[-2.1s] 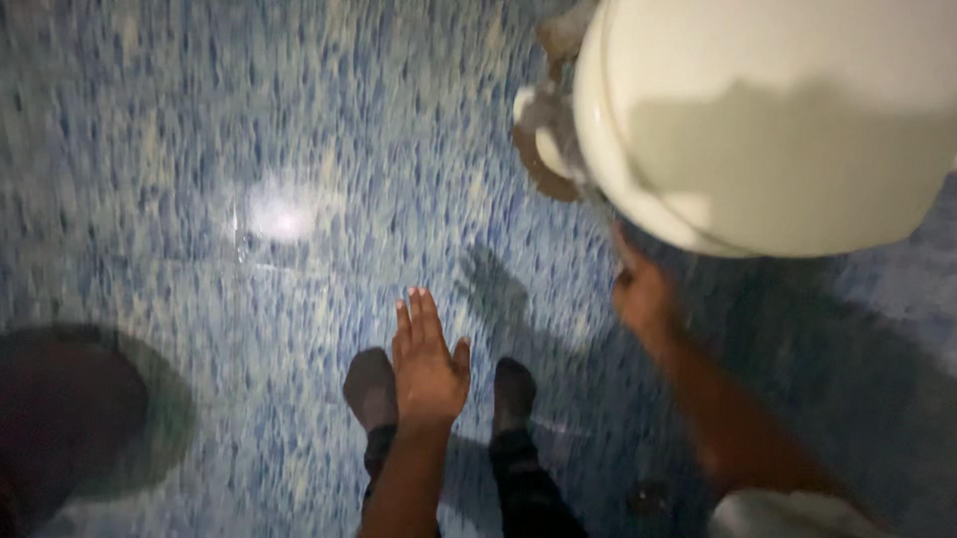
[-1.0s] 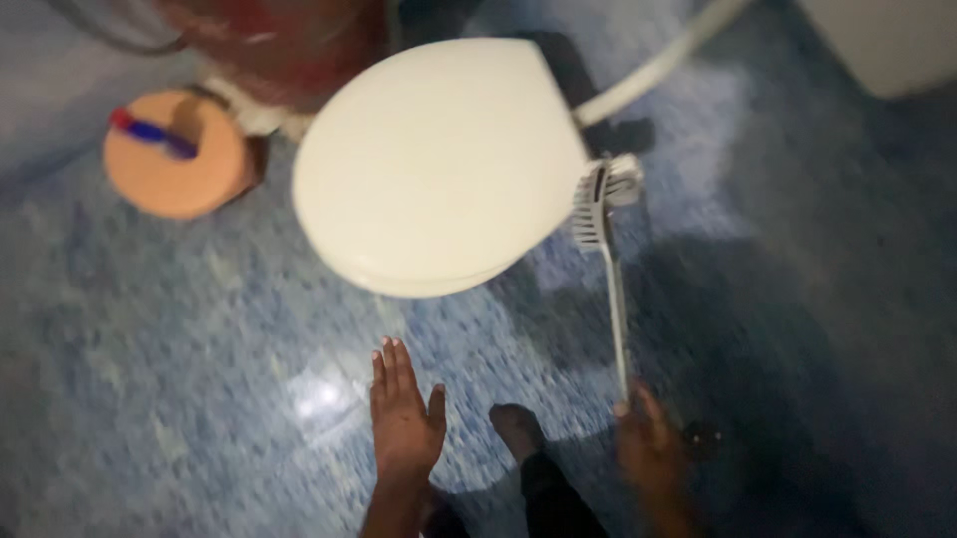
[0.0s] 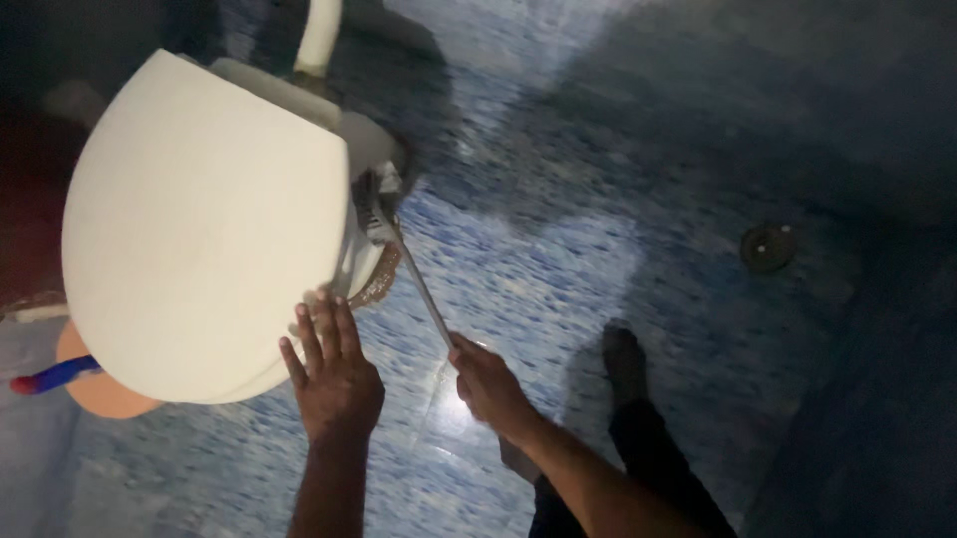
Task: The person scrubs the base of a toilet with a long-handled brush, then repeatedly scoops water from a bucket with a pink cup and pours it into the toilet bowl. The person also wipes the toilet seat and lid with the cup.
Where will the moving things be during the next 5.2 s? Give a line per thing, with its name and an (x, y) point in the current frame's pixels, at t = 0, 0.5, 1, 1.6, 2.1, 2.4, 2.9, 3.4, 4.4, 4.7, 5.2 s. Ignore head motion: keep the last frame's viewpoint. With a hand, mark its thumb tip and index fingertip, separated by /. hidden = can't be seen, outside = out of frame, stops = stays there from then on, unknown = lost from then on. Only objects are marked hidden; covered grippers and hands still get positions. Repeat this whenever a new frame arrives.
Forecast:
grey long-handled toilet brush: (414, 272) (407, 251) (406, 232) (406, 233) (401, 207) (399, 210) (403, 221) (398, 220) (394, 253) (396, 261) (394, 266)
left hand: (352, 358)/(334, 299) (340, 326)/(302, 271) (354, 322)/(319, 267) (351, 321)/(319, 262) (356, 310)/(311, 268) stops
right hand: (448, 337)/(438, 321) (453, 330)/(455, 297) (442, 322)/(445, 283) (442, 305)/(448, 263) (431, 297)/(437, 259) (437, 290)/(440, 251) (439, 283)/(438, 248) (445, 278)/(444, 246) (448, 330)/(446, 291) (445, 337)/(445, 296) (447, 337)/(445, 299)

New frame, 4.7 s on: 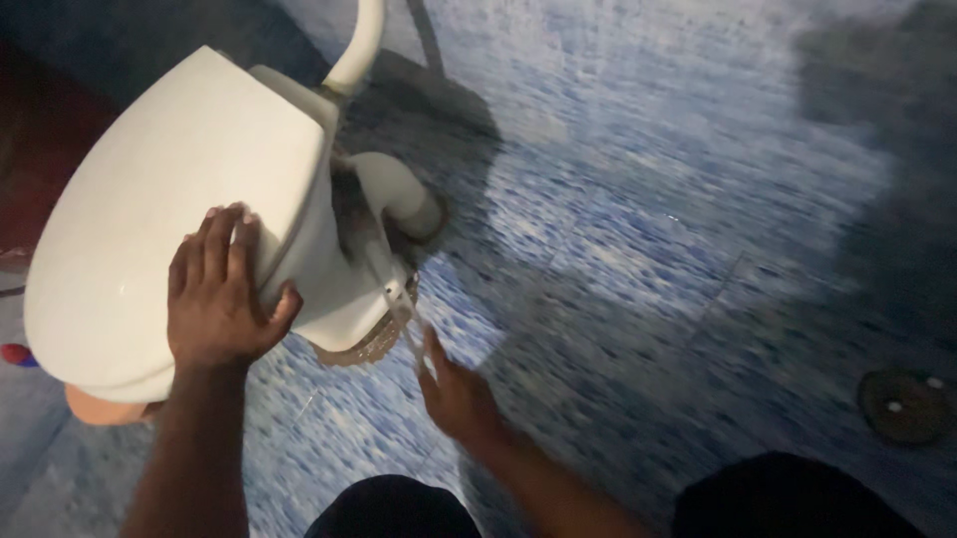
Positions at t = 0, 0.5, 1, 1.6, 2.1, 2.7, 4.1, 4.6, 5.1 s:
grey long-handled toilet brush: (383, 272) (381, 280) (378, 275) (381, 289) (399, 237) (418, 197) (409, 159) (393, 234) (377, 262)
right hand: (418, 380)/(433, 331) (422, 382)/(435, 336) (413, 381)/(427, 333) (413, 375)/(430, 329) (421, 342)/(436, 303) (441, 244)/(408, 243) (419, 279)/(434, 249) (408, 330)/(424, 300) (407, 340)/(422, 303)

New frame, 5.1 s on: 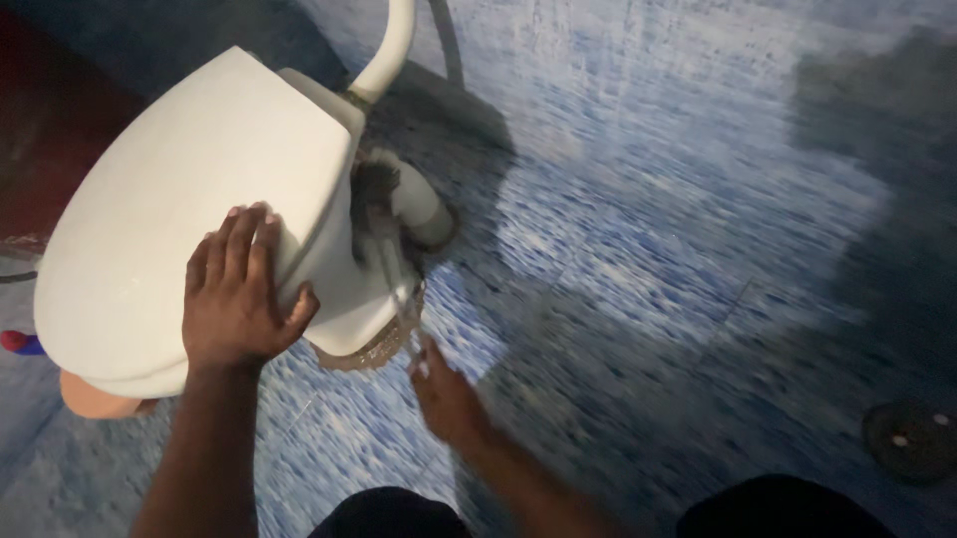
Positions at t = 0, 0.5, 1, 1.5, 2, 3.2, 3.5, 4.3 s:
grey long-handled toilet brush: (395, 269) (389, 286) (397, 268) (393, 297) (400, 263) (408, 239) (399, 279) (410, 265)
right hand: (421, 349)/(437, 312) (401, 370)/(421, 330) (417, 383)/(435, 341) (413, 377)/(433, 335) (410, 365)/(424, 323) (416, 337)/(423, 299) (412, 348)/(420, 313) (427, 322)/(436, 291)

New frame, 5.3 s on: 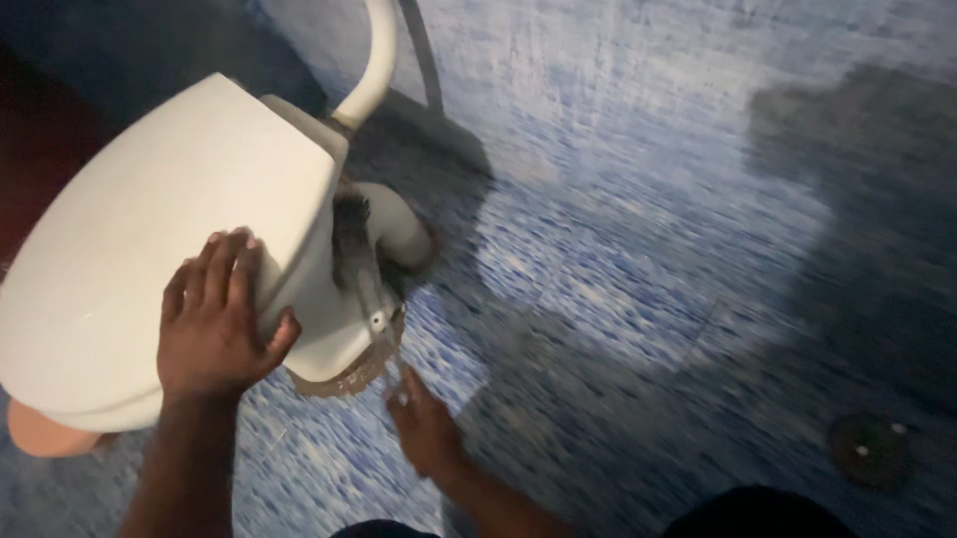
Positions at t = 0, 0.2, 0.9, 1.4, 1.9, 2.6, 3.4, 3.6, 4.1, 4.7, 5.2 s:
grey long-handled toilet brush: (372, 299) (372, 299) (411, 280) (409, 276) (410, 216) (392, 249) (428, 185) (395, 172) (406, 166) (435, 159) (276, 202)
left hand: (286, 313)/(249, 239) (286, 306)/(248, 235) (287, 303)/(248, 231) (289, 305)/(251, 230) (284, 302)/(248, 231) (278, 301)/(239, 229) (274, 307)/(235, 239) (278, 312)/(234, 239) (277, 317)/(235, 247) (279, 314)/(240, 248) (199, 371)/(140, 313)
right hand: (387, 397)/(404, 364) (393, 395)/(408, 363) (402, 377)/(417, 354) (412, 335)/(423, 319) (410, 304)/(412, 281) (404, 326)/(396, 303) (503, 302)/(507, 236) (474, 256)/(473, 192) (498, 258)/(483, 202) (524, 247)/(505, 194) (407, 309)/(390, 269)

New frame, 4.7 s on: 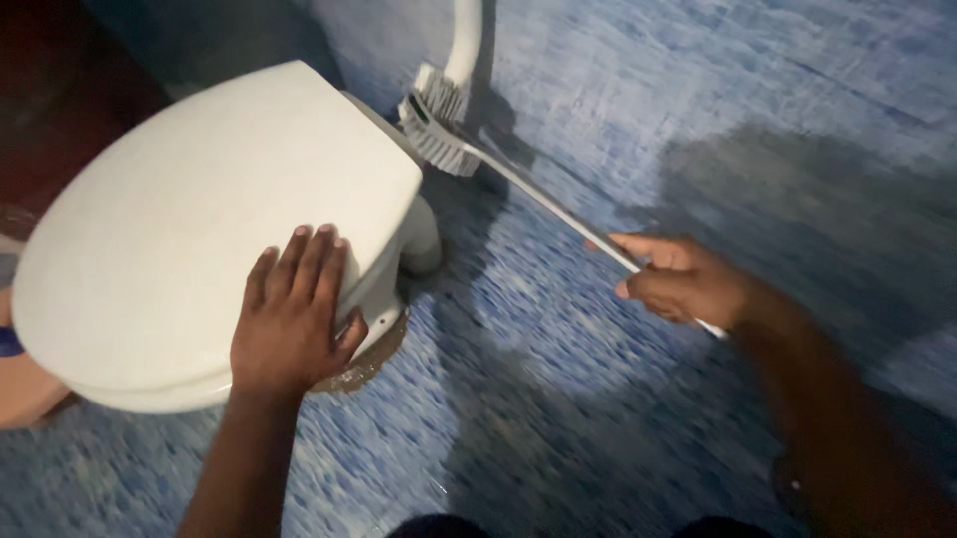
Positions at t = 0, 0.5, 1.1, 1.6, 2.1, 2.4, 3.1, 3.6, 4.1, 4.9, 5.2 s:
grey long-handled toilet brush: (538, 197) (447, 234) (347, 393) (275, 477) outside outside outside outside outside outside outside
left hand: (354, 314)/(335, 243) (263, 360)/(217, 291) outside outside outside outside unknown
right hand: (617, 293)/(591, 241) (548, 336)/(502, 293) (338, 525)/(314, 470) outside outside unknown

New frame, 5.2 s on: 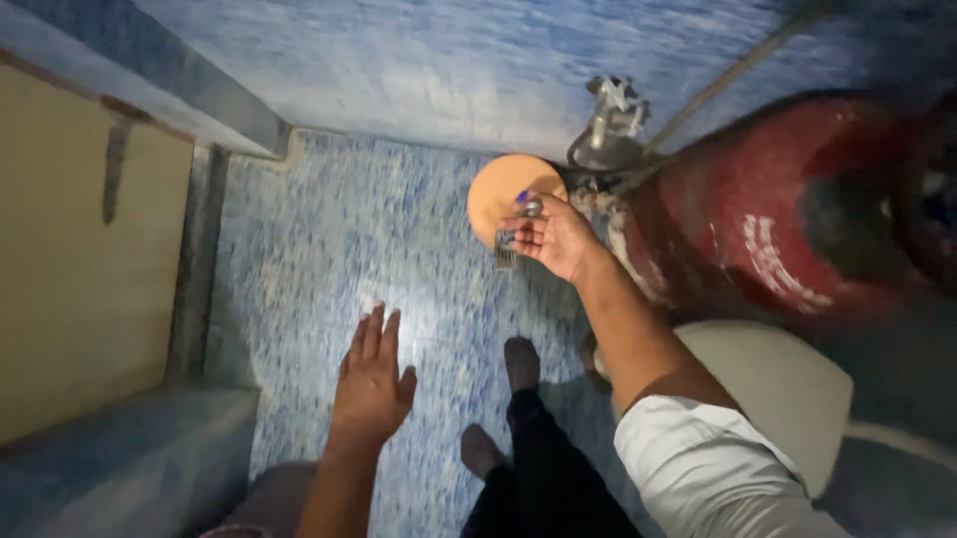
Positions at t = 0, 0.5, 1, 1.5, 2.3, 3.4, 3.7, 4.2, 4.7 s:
grey long-handled toilet brush: (513, 236) (493, 224) (502, 215) (568, 98) stops
left hand: (411, 369)/(390, 311) (422, 340)/(412, 289) (430, 323)/(419, 279) (416, 318)/(407, 271) (458, 281)/(450, 227) (628, 310)/(624, 275) (623, 281)/(598, 256) (626, 278)/(614, 266) (617, 278)/(601, 273)
right hand: (536, 195)/(519, 208) (516, 187)/(506, 192) (534, 163)/(511, 171) (526, 145)/(501, 160) (574, 201)/(558, 203) (759, 354)/(745, 347) (706, 329)/(697, 327) (717, 323)/(709, 322) (711, 323)/(701, 317)

